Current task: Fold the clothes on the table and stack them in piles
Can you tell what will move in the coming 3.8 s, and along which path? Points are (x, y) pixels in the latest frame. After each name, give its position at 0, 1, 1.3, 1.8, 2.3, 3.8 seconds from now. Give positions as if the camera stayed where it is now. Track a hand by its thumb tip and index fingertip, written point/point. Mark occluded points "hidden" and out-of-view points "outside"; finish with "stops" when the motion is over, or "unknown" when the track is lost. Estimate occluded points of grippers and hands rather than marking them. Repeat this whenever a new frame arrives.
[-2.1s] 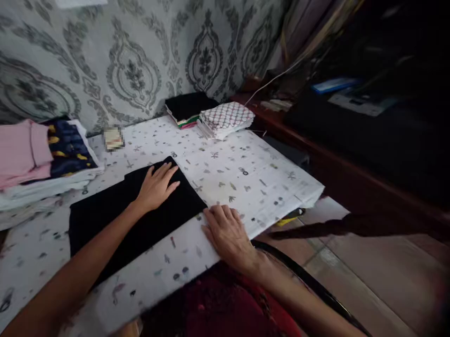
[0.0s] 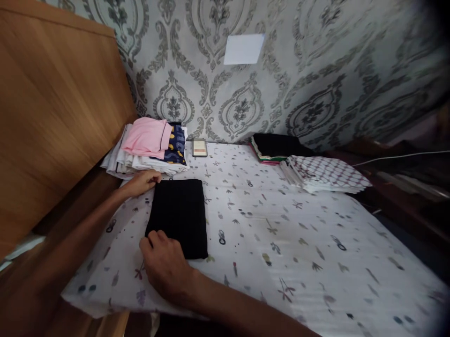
left hand: (153, 184)/(158, 185) (186, 224)/(186, 203) (186, 223)/(186, 205) (192, 213)/(194, 201) (198, 213)/(201, 202) (208, 283)/(207, 271)
right hand: (148, 252)/(145, 249) (194, 181)/(205, 182) (202, 178)/(206, 181) (198, 258)/(204, 255) (212, 255)/(212, 256) (174, 210)/(169, 196)

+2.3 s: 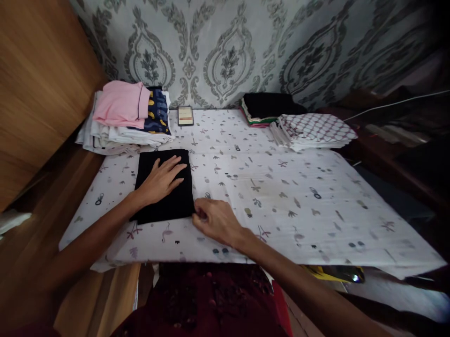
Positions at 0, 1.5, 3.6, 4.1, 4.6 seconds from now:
black folded garment: (165, 186) (168, 185) (164, 185) (230, 171) (300, 149)
left hand: (182, 178)/(185, 168) (190, 233)/(191, 225) (160, 159)/(162, 154) (194, 164)/(192, 153) (258, 145)/(247, 130)
right hand: (196, 213)/(197, 214) (158, 179)/(153, 166) (180, 212)/(185, 199) (238, 180)/(235, 170) (311, 157)/(304, 148)

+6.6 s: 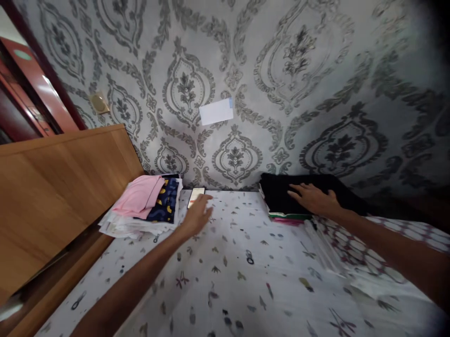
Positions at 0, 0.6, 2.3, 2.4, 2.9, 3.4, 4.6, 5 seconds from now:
pink polo shirt: (139, 196) (140, 192) outside outside outside outside outside outside
left hand: (212, 209)/(214, 201) (139, 204)/(140, 204) (87, 256)/(102, 250) (129, 250)/(133, 248) (141, 287)/(153, 271) (138, 251)/(143, 249) (145, 237)/(145, 238) (144, 238)/(144, 241)

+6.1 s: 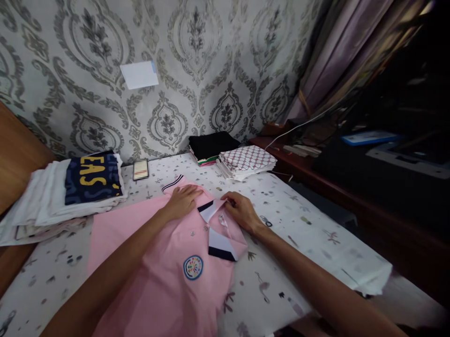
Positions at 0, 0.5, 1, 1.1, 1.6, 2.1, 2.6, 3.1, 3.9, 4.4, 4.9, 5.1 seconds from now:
pink polo shirt: (160, 262) (164, 256) (165, 254) (166, 253) (171, 255) (162, 265) (164, 261) (159, 265) (155, 267) (156, 265) (147, 272) (148, 269)
left hand: (193, 200)/(204, 192) (188, 181)/(191, 183) (183, 171)/(185, 173) (179, 170)/(180, 173) (179, 173)/(179, 174) (149, 211)/(153, 211) (109, 219)/(114, 213) (90, 261)/(85, 269) (81, 266)/(77, 265) (82, 253)/(81, 246) outside/(89, 300) outside
right hand: (229, 205)/(221, 202) (210, 200)/(208, 204) (210, 200)/(211, 205) (207, 198)/(208, 203) (196, 197)/(196, 196) (196, 196)/(193, 197) (170, 188)/(164, 192) (139, 238)/(135, 242) outside outside (212, 315)/(223, 335) outside/(215, 327)

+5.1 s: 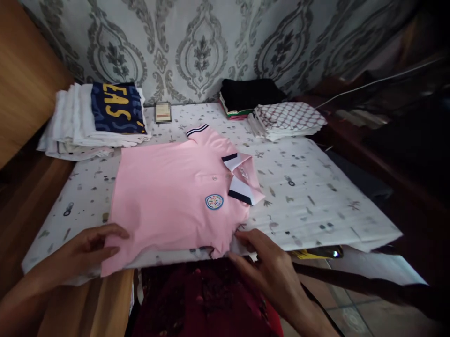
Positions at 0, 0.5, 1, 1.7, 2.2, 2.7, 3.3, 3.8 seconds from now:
pink polo shirt: (179, 194) (177, 193) (182, 192) (189, 199) (200, 200) (202, 202) (191, 202) (192, 200)
left hand: (119, 246)/(126, 237) (155, 245)/(158, 227) (217, 208)/(221, 210) (246, 218)/(248, 214) (280, 187)/(272, 189) (285, 188)/(277, 189) (278, 189)/(277, 191) (236, 225)/(245, 219)
right hand: (228, 250)/(232, 240) (227, 241)/(224, 238) (262, 227)/(251, 215) (261, 249)/(255, 249) (274, 256)/(260, 254) (282, 252)/(275, 247) (282, 219)/(279, 222) (267, 272)/(253, 264)

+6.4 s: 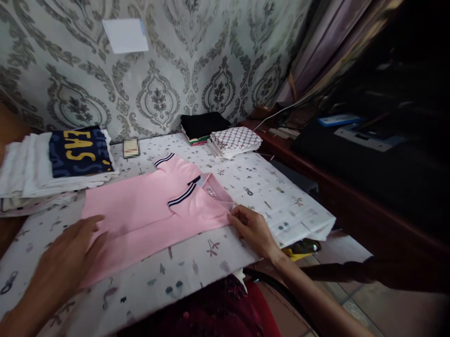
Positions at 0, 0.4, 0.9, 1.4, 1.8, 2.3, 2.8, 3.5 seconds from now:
left hand: (100, 231)/(101, 221) (182, 197)/(178, 200) (171, 199)/(168, 205) (171, 221)/(165, 224) (172, 229)/(178, 225) (163, 238)/(167, 235) (86, 259)/(83, 259) (120, 267)/(118, 235)
right hand: (227, 215)/(230, 221) (230, 214)/(231, 218) (229, 214)/(230, 217) (222, 215)/(225, 219) (222, 214)/(225, 220) (223, 214)/(227, 221) (219, 212)/(226, 212) (176, 231)/(169, 214)

